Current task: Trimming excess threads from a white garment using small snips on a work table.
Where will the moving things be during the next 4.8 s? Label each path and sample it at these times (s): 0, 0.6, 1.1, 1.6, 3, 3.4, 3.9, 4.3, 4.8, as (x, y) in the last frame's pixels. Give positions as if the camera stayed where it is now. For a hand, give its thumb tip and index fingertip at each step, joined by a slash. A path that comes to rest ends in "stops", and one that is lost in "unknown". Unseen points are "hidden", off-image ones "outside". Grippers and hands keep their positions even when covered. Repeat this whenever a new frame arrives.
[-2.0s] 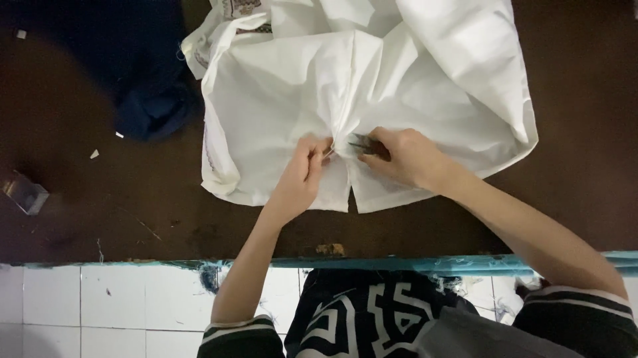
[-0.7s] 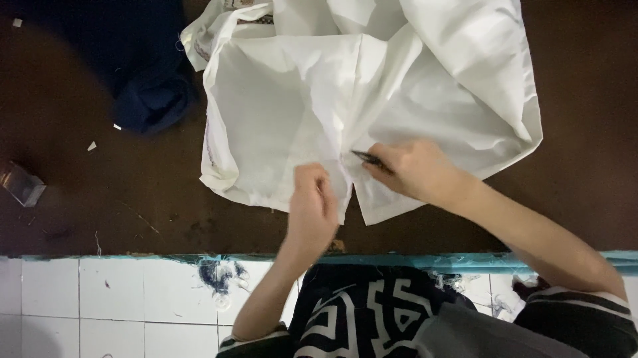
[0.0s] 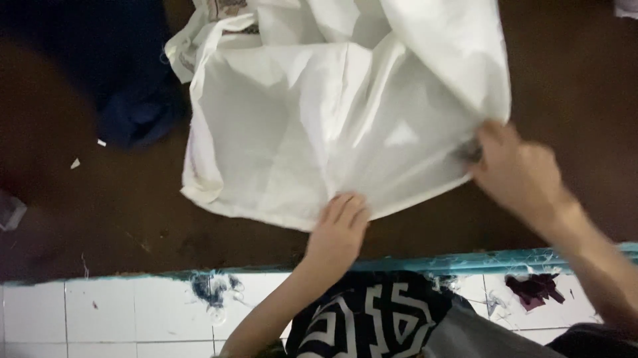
white shirt with patterned trim: (344, 104) (287, 102) (304, 92) (309, 111) (305, 110) (295, 122) (286, 119) (257, 105) (246, 118)
small yellow-handled thread snips: (469, 152) (445, 68) (481, 165) (450, 201) (438, 185) (553, 237) (460, 19) (423, 31) (370, 49)
left hand: (367, 227)/(369, 211) (243, 226)/(245, 213) (224, 190)/(201, 159) (243, 223)/(234, 208) (316, 217)/(315, 203) (295, 242)/(288, 235) (337, 258)/(336, 258) (181, 235)/(186, 236) (210, 254)/(205, 253)
right hand: (467, 151)/(476, 145) (464, 75)/(439, 49) (474, 165)/(471, 143) (460, 195)/(442, 181) (432, 190)/(435, 181) (536, 240)/(536, 240) (443, 30)/outside unknown

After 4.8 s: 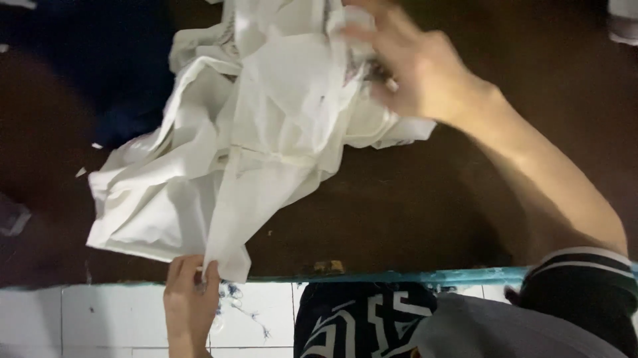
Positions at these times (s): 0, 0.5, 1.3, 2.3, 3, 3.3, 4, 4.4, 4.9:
white shirt with patterned trim: (254, 134) (304, 182) hidden (305, 116) (308, 98) (309, 84) (306, 79) (307, 78) (304, 73)
small yellow-handled thread snips: (377, 74) (466, 301) hidden (480, 115) (406, 148) (407, 153) (352, 106) (355, 101) (346, 103)
left hand: (214, 266)/(209, 265) (200, 280)/(222, 247) unknown
right hand: (380, 64)/(342, 36) (493, 300)/(485, 310) unknown

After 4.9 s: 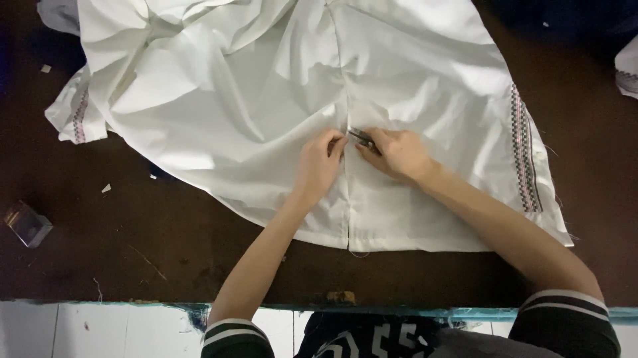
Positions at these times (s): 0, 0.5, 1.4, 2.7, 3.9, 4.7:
white shirt with patterned trim: (329, 111) (329, 111) (330, 109) (326, 129) (328, 138) (328, 138)
small yellow-handled thread snips: (366, 140) (370, 135) (387, 124) (360, 129) (382, 108) (369, 106)
left hand: (345, 138)/(345, 144) (342, 134)/(344, 137) (339, 133)/(338, 139) (333, 120)/(329, 127) (264, 196)/(249, 175) (163, 268)/(149, 269)
right hand: (363, 148)/(368, 137) (366, 141)/(372, 137) (377, 135)/(380, 137) (357, 138)/(366, 135) (373, 97)/(368, 107) (363, 108)/(365, 114)

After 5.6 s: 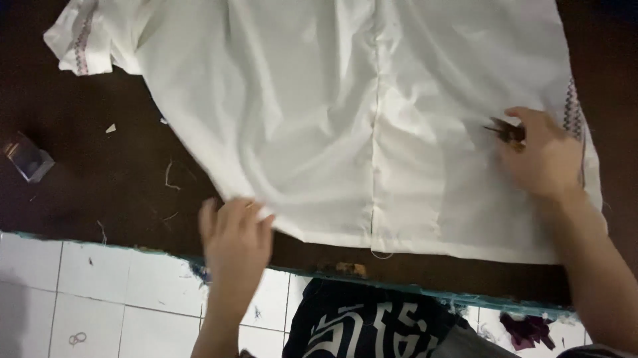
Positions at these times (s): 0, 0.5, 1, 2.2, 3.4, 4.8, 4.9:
small yellow-handled thread snips: (507, 131) (410, 166) (411, 163) (381, 156) (391, 158) (395, 146) (395, 146)
left hand: (274, 214)/(265, 208) (353, 188)/(354, 168) (381, 179)/(368, 173) (359, 157)/(359, 160) (348, 150)/(351, 151) (360, 137)/(356, 138) (363, 137)/(358, 135)
right hand: (499, 135)/(508, 112) (415, 167)/(401, 148) (419, 167)/(407, 145) (373, 170)/(386, 159) (385, 169)/(391, 158) (394, 159)/(399, 143) (394, 159)/(399, 141)

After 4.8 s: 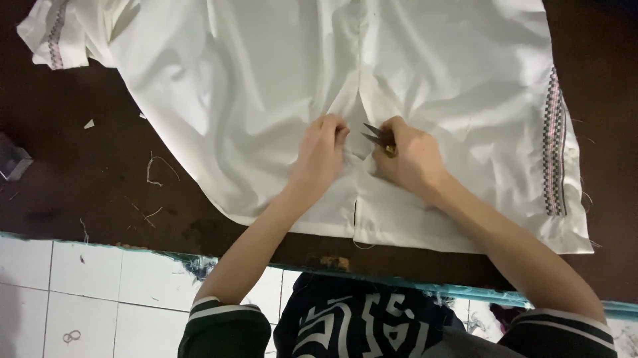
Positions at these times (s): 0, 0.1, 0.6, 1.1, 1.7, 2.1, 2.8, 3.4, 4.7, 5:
white shirt with patterned trim: (347, 107) (347, 108) (348, 107) (345, 107) (344, 107) (345, 116) (349, 119) (348, 124) (345, 122) (344, 119)
small yellow-handled thread snips: (381, 139) (380, 138) (374, 149) (377, 145) (372, 142) (380, 138) (382, 138) (370, 196) (363, 209) (401, 142)
left hand: (344, 130)/(340, 131) (348, 130)/(343, 128) (346, 136)/(347, 128) (343, 125)/(345, 128) (344, 126)/(345, 130) (164, 237)/(170, 237) (352, 199)/(346, 195) (334, 204)/(342, 200) (331, 204)/(341, 201) (201, 215)/(200, 210)
right hand: (379, 153)/(385, 136) (380, 152)/(385, 134) (377, 158)/(374, 137) (367, 157)/(378, 142) (367, 151)/(372, 145) (366, 148)/(379, 142) (369, 149)/(381, 133) (364, 214)/(373, 191) (358, 223)/(364, 213) (390, 161)/(395, 145)

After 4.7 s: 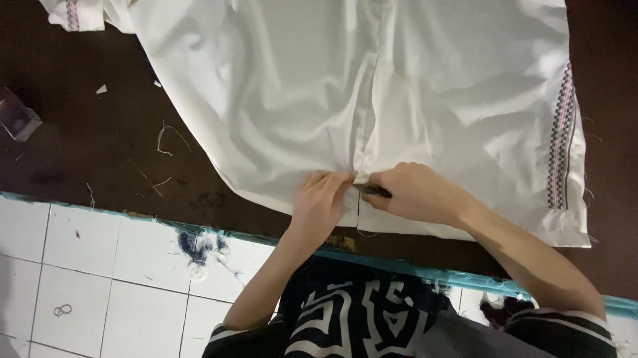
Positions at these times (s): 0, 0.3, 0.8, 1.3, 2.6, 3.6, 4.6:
white shirt with patterned trim: (361, 101) (360, 98) (363, 72) (364, 70) (364, 85) (366, 89) (368, 95)
small yellow-handled thread snips: (372, 189) (415, 125) (424, 96) (424, 93) (428, 93) (427, 95) (388, 160)
left hand: (341, 182)/(351, 179) (211, 185)/(210, 180) (332, 188)/(319, 156) (363, 134)/(364, 126) (361, 160)/(372, 141) (363, 155)/(361, 155) (361, 154)/(359, 150)
right hand: (367, 201)/(372, 193) (403, 142)/(408, 128) (421, 103)/(435, 79) (425, 103)/(434, 78) (425, 100)/(437, 77) (422, 101)/(438, 79) (386, 168)/(405, 174)

